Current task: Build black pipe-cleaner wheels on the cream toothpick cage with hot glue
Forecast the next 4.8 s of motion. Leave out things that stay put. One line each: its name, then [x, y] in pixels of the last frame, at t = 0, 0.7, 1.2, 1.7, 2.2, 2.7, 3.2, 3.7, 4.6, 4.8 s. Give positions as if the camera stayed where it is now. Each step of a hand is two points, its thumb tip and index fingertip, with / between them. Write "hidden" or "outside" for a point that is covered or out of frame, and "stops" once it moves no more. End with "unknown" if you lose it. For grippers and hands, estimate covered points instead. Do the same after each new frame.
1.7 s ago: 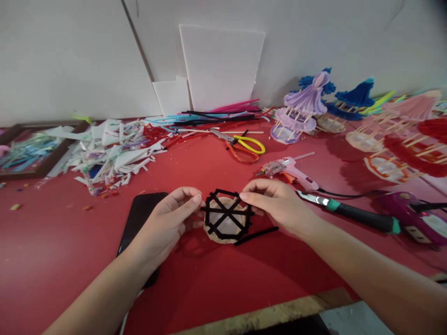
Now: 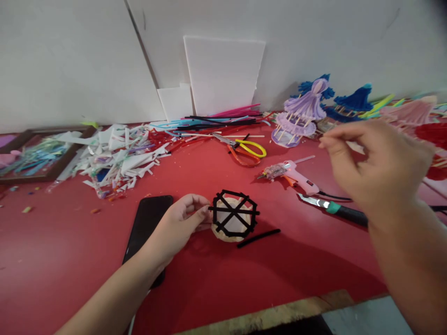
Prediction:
left hand: [217, 208]/[208, 207] [243, 194]/[237, 172] [237, 197]/[237, 183] [236, 186]/[243, 175] [256, 192]/[233, 158] [258, 191]/[237, 159] [226, 155]/[223, 141] [254, 151]/[255, 141] [217, 153]/[229, 144] [222, 161]/[234, 154]
right hand: [330, 137]/[318, 136] [244, 176]/[235, 181] [254, 197]/[230, 196] [261, 184]/[242, 170] [322, 139]/[297, 139] unknown

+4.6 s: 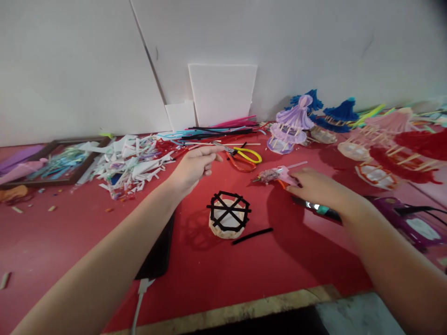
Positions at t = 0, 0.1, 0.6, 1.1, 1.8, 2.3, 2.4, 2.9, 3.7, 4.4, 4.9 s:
pink hot glue gun: [283, 174] [284, 172] [290, 147] [291, 149] [298, 154] [298, 154] [298, 155] [297, 155] [296, 156] [297, 154] [319, 168]
left hand: [216, 160]/[226, 152] [220, 166]/[231, 160] [243, 167]/[254, 162] [242, 159]/[241, 166] [216, 146]/[217, 150] [208, 198]/[215, 188] [204, 209]/[212, 197] [199, 225]/[205, 231] [200, 211]/[199, 217] [184, 161]/[181, 159] [207, 175]/[209, 174]
right hand: [289, 185]/[293, 186] [291, 181]/[290, 181] [289, 166]/[294, 156] [289, 168]/[295, 158] [288, 167]/[301, 160] [289, 167]/[300, 161] [289, 168]/[300, 161] [288, 168]/[299, 163] [288, 170]/[298, 163] [289, 170]/[299, 163] [299, 177]/[296, 173]

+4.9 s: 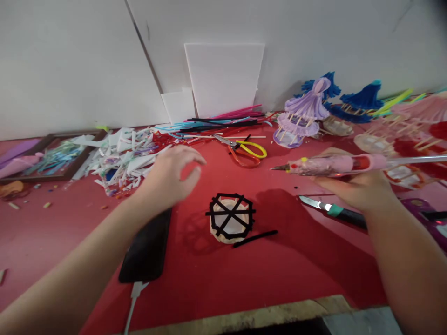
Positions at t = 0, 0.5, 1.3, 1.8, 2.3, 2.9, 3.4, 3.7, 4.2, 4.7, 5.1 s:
cream toothpick cage with black pipe-cleaner wheel: [230, 217] [230, 217] [230, 217] [230, 217] [230, 217] [230, 217] [230, 217] [230, 217] [221, 202] [204, 199] [209, 206]
pink hot glue gun: [334, 166] [325, 186] [306, 202] [305, 202] [306, 202] [308, 199] [308, 201] [307, 201] [309, 195] [312, 190] [308, 192]
left hand: [203, 173]/[207, 171] [237, 213]/[240, 210] [239, 210]/[241, 215] [237, 210]/[242, 214] [236, 212]/[243, 213] [237, 211]/[243, 213] [239, 214]/[244, 210] [227, 246]/[231, 185] [227, 225]/[214, 173] [208, 211]/[203, 187] [217, 220]/[213, 198]
right hand: [308, 175]/[305, 171] [299, 192]/[301, 188] [287, 203]/[288, 204] [288, 202]/[292, 205] [292, 201]/[294, 205] stops

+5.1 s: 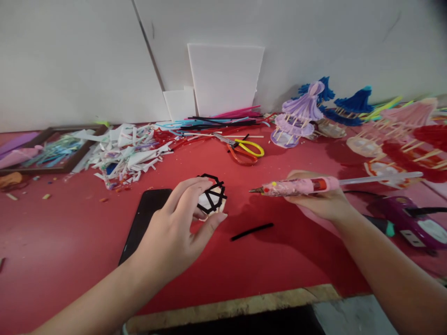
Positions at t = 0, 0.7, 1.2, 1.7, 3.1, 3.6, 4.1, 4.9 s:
cream toothpick cage with black pipe-cleaner wheel: [208, 195] [210, 198] [212, 200] [211, 200] [211, 201] [212, 202] [210, 200] [228, 205]
pink hot glue gun: [302, 187] [279, 196] [274, 199] [272, 198] [273, 197] [274, 198] [303, 156] [286, 168]
left hand: [215, 210]/[213, 189] [217, 193]/[220, 195] [219, 191]/[221, 193] [218, 190]/[220, 191] [219, 192]/[220, 196] [220, 192]/[219, 197] [206, 216]/[200, 165] [215, 230]/[212, 206]
right hand: [284, 193]/[290, 193] [267, 200]/[270, 201] [266, 200]/[266, 199] [268, 201]/[267, 201] [270, 201]/[271, 202] [268, 200]/[268, 201] [299, 174]/[308, 174] [258, 199]/[246, 194]

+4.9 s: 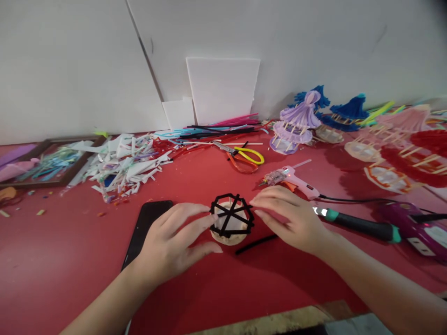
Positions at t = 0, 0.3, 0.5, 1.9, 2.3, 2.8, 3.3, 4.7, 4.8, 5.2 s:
short black pipe cleaner: [256, 243] [256, 243] [256, 243] [256, 243] [250, 242] [248, 237] [251, 246] [254, 201] [255, 200] [242, 216]
left hand: [219, 246]/[215, 220] [216, 249]/[213, 219] [215, 249]/[213, 219] [188, 207]/[194, 214] [179, 205]/[183, 224] [181, 205]/[185, 204] [188, 211]/[191, 220] [226, 242]/[217, 186] [225, 240]/[216, 188] [243, 278]/[214, 196]
right hand: [261, 211]/[249, 206] [266, 215]/[247, 210] [265, 215]/[246, 211] [275, 197]/[267, 201] [257, 245]/[262, 231] [260, 228]/[256, 234] [262, 235]/[251, 243] [262, 204]/[270, 209] [264, 203]/[272, 209] [249, 217]/[256, 226]

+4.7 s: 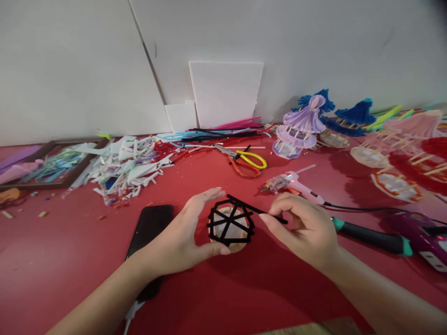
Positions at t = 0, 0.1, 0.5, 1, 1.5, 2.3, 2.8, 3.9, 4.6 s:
short black pipe cleaner: [256, 209] [258, 208] [244, 226] [236, 219] [238, 222] [236, 220] [237, 221] [230, 211] [189, 192]
left hand: [227, 251]/[219, 192] [226, 248]/[218, 194] [244, 291]/[216, 203] [211, 210]/[209, 218] [220, 217]/[220, 231] [219, 222]/[216, 239] [221, 223]/[217, 239] [207, 213]/[206, 227] [180, 193]/[176, 187]
right hand: [265, 212]/[273, 218] [267, 211]/[275, 218] [252, 226]/[259, 236] [248, 218]/[255, 226] [245, 222]/[249, 224] [252, 214]/[256, 219] [250, 215]/[261, 229] [250, 224]/[243, 224] [294, 189]/[294, 185]

